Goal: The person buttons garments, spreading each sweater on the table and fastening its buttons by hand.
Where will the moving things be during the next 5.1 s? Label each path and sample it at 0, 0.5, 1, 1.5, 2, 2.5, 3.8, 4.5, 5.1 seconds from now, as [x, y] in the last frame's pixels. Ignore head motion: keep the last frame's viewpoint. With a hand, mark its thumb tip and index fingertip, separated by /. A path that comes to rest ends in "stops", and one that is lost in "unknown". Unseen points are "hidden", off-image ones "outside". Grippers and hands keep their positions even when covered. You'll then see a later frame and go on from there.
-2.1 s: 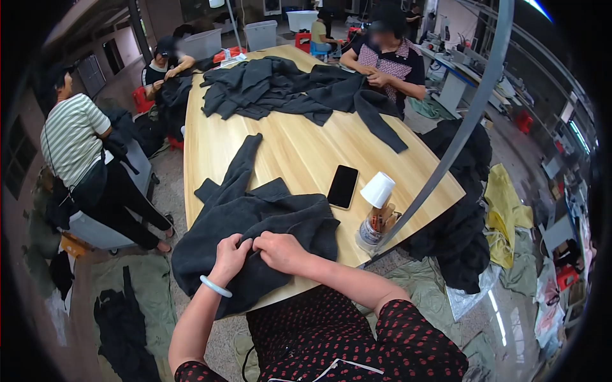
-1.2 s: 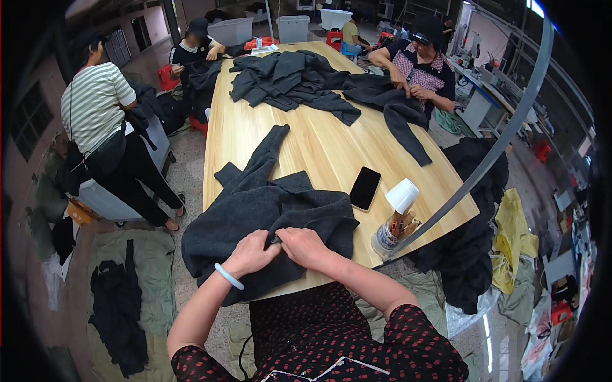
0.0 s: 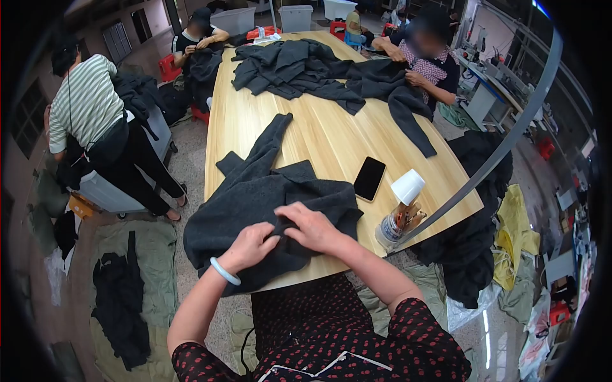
dark grey buttoned cardigan: [271, 218] [255, 223] [253, 225] [259, 219] [248, 221] [242, 220] [248, 227] [252, 230] [234, 259]
left hand: [276, 240]/[268, 239] [240, 242]/[234, 231] [232, 239]/[229, 235] [246, 243]/[237, 242] [241, 229]/[241, 237] [247, 245]/[241, 239] [244, 248]/[244, 243] [216, 243]/[210, 238] [241, 245]/[238, 232]
right hand: [288, 229]/[281, 212] [291, 211]/[286, 205] [257, 258]/[254, 244] [258, 253]/[257, 250] [251, 236]/[248, 231] [255, 237]/[253, 233] [262, 242]/[260, 239] [262, 240]/[243, 202] [246, 249]/[233, 226]

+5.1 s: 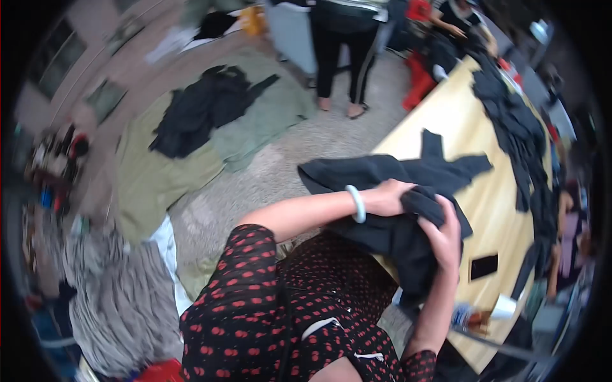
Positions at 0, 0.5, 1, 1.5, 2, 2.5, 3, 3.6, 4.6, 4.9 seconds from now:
dark grey buttoned cardigan: [397, 210] [198, 51] [201, 112] stops
dark grey buttoned cardigan: hidden hidden [522, 138] [522, 138] [522, 138] [516, 134] [511, 129] [497, 187] [473, 229] [479, 253]
left hand: [413, 208]/[417, 195] [170, 24]/[172, 30] [332, 112]/[322, 92] [415, 160]/[412, 139] [415, 158]/[413, 138] [414, 159]/[412, 138] [417, 157]/[412, 137] [409, 178]/[414, 155] [391, 205]/[405, 190] [425, 202]/[433, 177]
right hand: [422, 220]/[432, 194] [455, 198]/[467, 187] [442, 196]/[454, 191] [502, 200]/[514, 206] [504, 165]/[511, 155] [497, 145]/[501, 147] [479, 155]/[480, 156] [415, 242]/[421, 246] [373, 272]/[358, 259] [481, 264]/[480, 238]

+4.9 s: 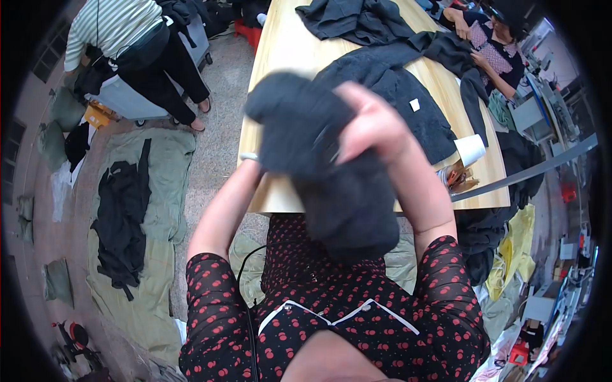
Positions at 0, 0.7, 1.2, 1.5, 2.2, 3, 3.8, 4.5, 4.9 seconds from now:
dark grey buttoned cardigan: [344, 143] [439, 106] [355, 60] [280, 79] [328, 93] [312, 118] [358, 108] [314, 114] [340, 106]
left hand: [304, 134]/[295, 108] [311, 71]/[302, 60] unknown
right hand: [344, 156]/[318, 134] [539, 100]/[535, 92] [501, 19]/[502, 8] [457, 10]/outside [399, 21]/[400, 7] [330, 158]/[329, 153] [386, 150]/[382, 140] [325, 142]/[332, 141] [320, 128]/[321, 125]

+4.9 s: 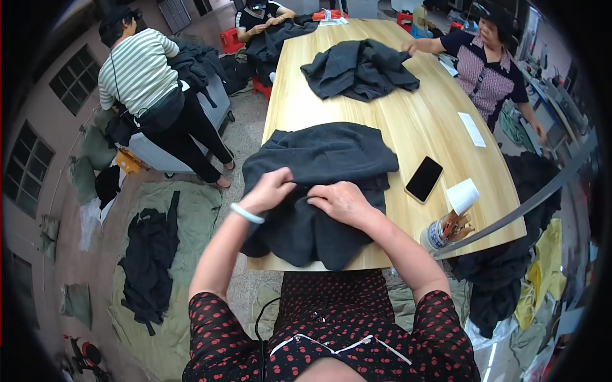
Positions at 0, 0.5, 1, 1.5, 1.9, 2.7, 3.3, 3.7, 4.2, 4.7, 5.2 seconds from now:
dark grey buttoned cardigan: [318, 186] [324, 194] [322, 193] [335, 204] [327, 206] [326, 209] [324, 209] [322, 210] [320, 210] [321, 209] [313, 201]
left hand: [293, 185]/[287, 182] [325, 194]/[326, 185] [371, 197]/[369, 190] [290, 125]/[296, 129] [345, 196]/[326, 190] [349, 195]/[342, 184] [350, 193]/[351, 192] [346, 201]/[344, 195] [346, 204]/[349, 198] [345, 200]/[344, 189] [340, 233]/[340, 221]
right hand: [311, 201]/[313, 197] [323, 225]/[322, 217] [386, 232]/[386, 218] [343, 233]/[337, 230] [318, 235]/[319, 224] [351, 223]/[354, 223] [361, 199]/[362, 191] [361, 201]/[364, 198] [366, 206]/[363, 200] [358, 194]/[356, 189] [397, 125]/[392, 117]

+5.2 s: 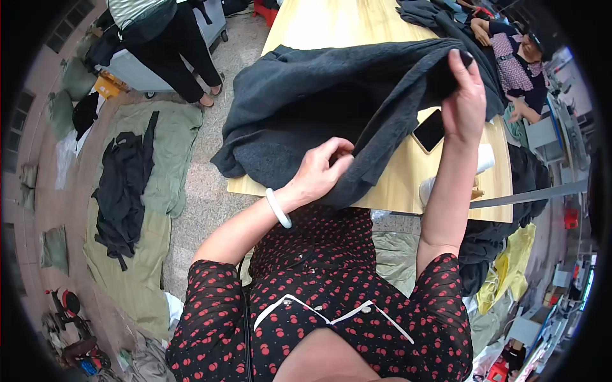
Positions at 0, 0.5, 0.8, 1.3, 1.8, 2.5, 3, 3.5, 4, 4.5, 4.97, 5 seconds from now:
dark grey buttoned cardigan: [330, 115] [333, 114] [328, 108] [332, 106] [323, 129] [343, 118] [340, 114] [336, 115] [320, 115] [319, 118] [312, 122] [312, 126]
left hand: [350, 160]/[350, 147] [306, 172]/[308, 164] [290, 128]/[269, 92] [241, 107]/[237, 106] [290, 125]/[280, 125] [352, 131]/[336, 121] [352, 129]/[348, 130] [349, 136]/[341, 132] [343, 135]/[339, 133] [346, 139]/[342, 137] [333, 132]/[324, 124] [326, 131]/[317, 124]
right hand: [455, 57]/[451, 47] [469, 55]/[468, 47] [466, 58]/[466, 49] [463, 72]/[457, 65] [361, 120]/[361, 108] [358, 148]/[357, 149] [356, 140]/[356, 134] [355, 138]/[360, 133] [357, 140]/[358, 136] [363, 142]/[361, 138] [362, 124]/[364, 122] [360, 122]/[363, 121]

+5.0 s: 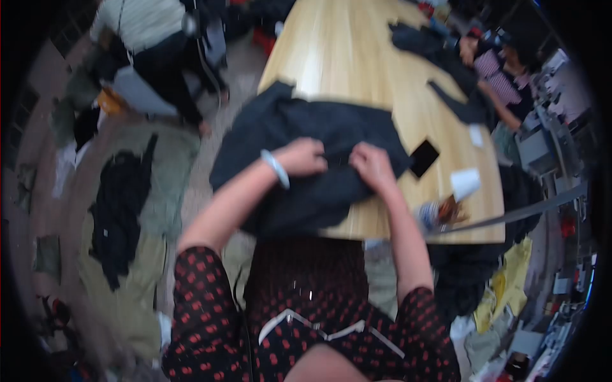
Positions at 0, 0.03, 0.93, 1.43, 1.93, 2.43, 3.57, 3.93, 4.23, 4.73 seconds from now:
dark grey buttoned cardigan: [306, 158] [306, 161] [300, 163] [303, 160] [305, 160] [308, 164] [287, 163] [288, 163] [290, 162] [328, 156]
left hand: [325, 167]/[317, 159] [319, 166]/[310, 159] [286, 178]/[274, 172] [290, 164]/[288, 166] [292, 174]/[282, 171] [289, 176]/[286, 172] [244, 187]/[242, 183] [240, 196]/[237, 187] [242, 176]/[241, 178] [254, 175]/[254, 176]
right hand: [352, 158]/[354, 157] [351, 157]/[354, 156] [299, 184]/[299, 181] [305, 172]/[301, 168] [301, 175]/[306, 172] [310, 178]/[307, 176] [255, 208]/[262, 195] [264, 217]/[264, 211] [254, 192]/[247, 188] [261, 183]/[263, 182]

